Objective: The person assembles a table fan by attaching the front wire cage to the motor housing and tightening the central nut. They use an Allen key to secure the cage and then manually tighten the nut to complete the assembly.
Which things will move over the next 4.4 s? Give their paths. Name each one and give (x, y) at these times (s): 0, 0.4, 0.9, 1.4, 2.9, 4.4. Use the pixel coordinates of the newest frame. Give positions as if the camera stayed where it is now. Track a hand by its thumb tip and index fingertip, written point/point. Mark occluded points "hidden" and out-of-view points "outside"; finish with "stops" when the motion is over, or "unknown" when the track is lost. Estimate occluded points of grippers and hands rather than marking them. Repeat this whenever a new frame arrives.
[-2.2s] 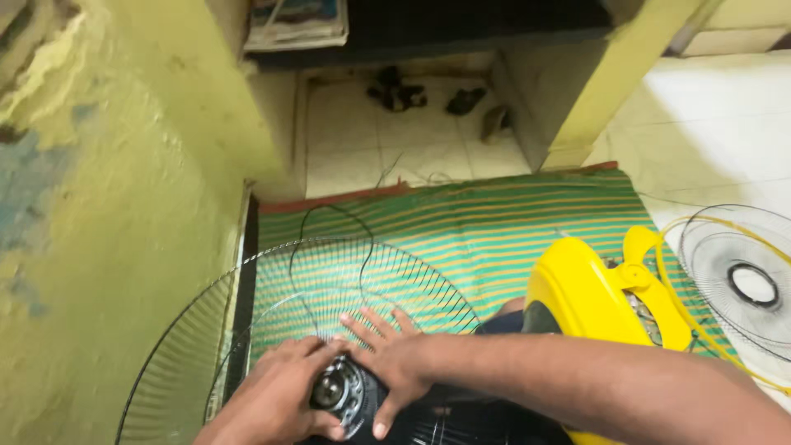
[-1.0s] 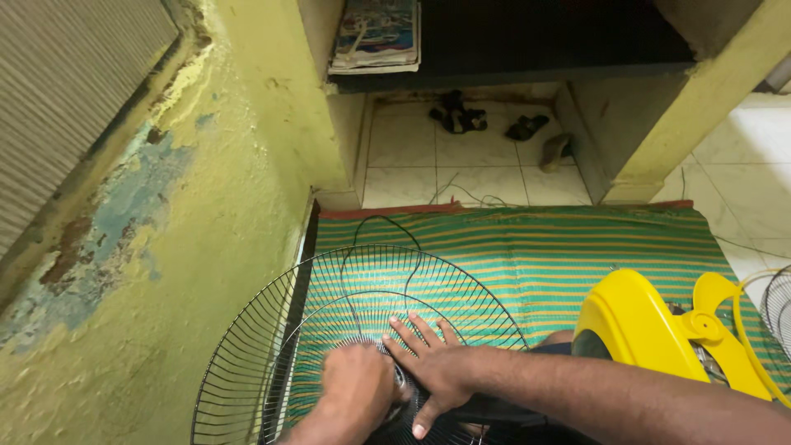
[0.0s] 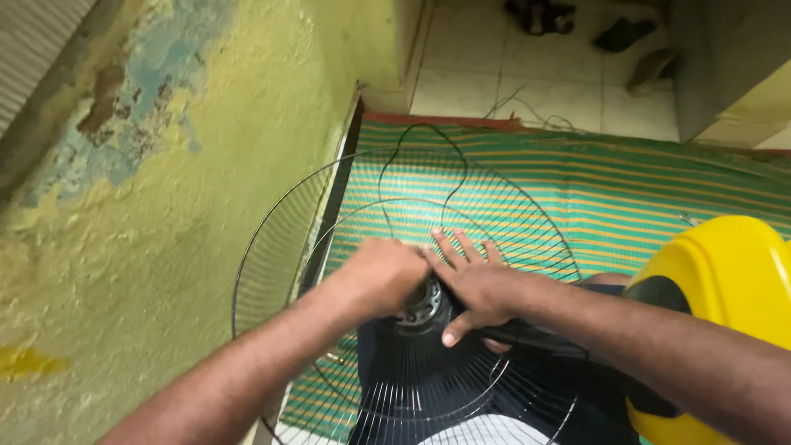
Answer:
black plastic lock nut: (418, 303) (415, 295) (415, 295) (414, 296) (402, 289) (394, 289)
left hand: (408, 309)/(412, 271) (428, 332)/(403, 273) (411, 327)/(415, 276) (393, 318)/(425, 275) (373, 326)/(382, 246) (380, 322)/(388, 246)
right hand: (451, 349)/(429, 247) (451, 355)/(430, 250) (451, 357)/(430, 251) (453, 354)/(428, 246) (407, 320)/(408, 273) (416, 300)/(399, 286)

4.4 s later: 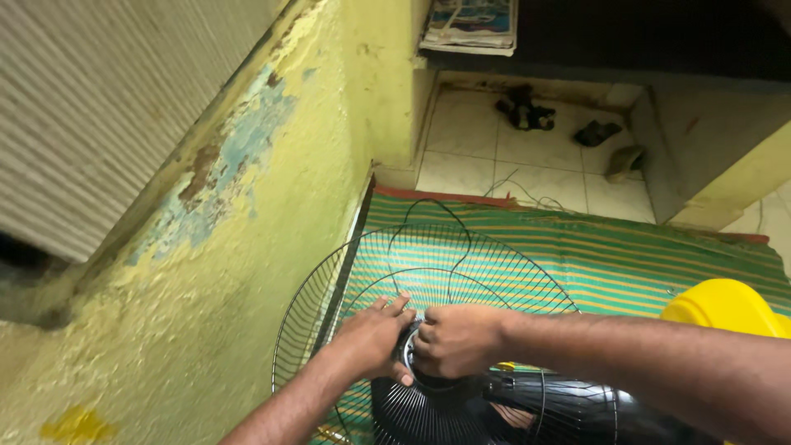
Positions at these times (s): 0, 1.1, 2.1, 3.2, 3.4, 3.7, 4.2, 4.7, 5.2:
black plastic lock nut: (420, 352) (416, 336) (440, 346) (439, 342) (434, 340) (434, 339) (438, 336) (444, 332) (446, 326)
black wire fan cage: (433, 356) (429, 348) (433, 343) (427, 329) (425, 328) (425, 327) (428, 322) (431, 320) (431, 313)
left hand: (404, 388)/(410, 310) (400, 381)/(411, 305) (453, 380)/(429, 306) (444, 362)/(427, 317) (431, 361)/(421, 325) (426, 353)/(419, 326) (422, 330)/(432, 319) (425, 330)/(439, 320) (431, 322)/(432, 308)
right hand: (442, 364)/(425, 350) (434, 369)/(426, 342) (478, 403)/(470, 314) (483, 374)/(466, 312) (481, 368)/(465, 313) (480, 359)/(464, 312) (476, 352)/(464, 310) (480, 343)/(467, 307) (478, 337)/(467, 306)

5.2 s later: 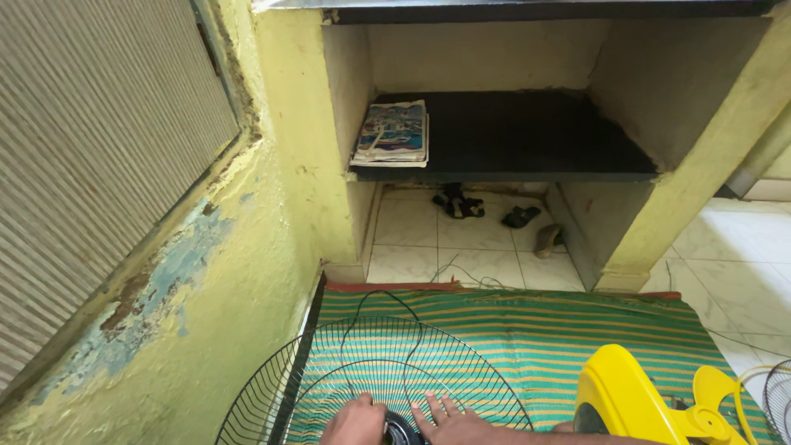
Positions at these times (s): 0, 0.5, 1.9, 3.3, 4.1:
black plastic lock nut: (394, 433) hidden outside outside hidden
black wire fan cage: (378, 419) (374, 424) outside outside outside
left hand: (377, 430)/(379, 414) outside/(381, 420) outside/(378, 441) outside/(375, 435) outside/(399, 432)
right hand: (426, 440)/(414, 406) (430, 438)/(411, 403) outside/(417, 406) outside/(417, 409) outside

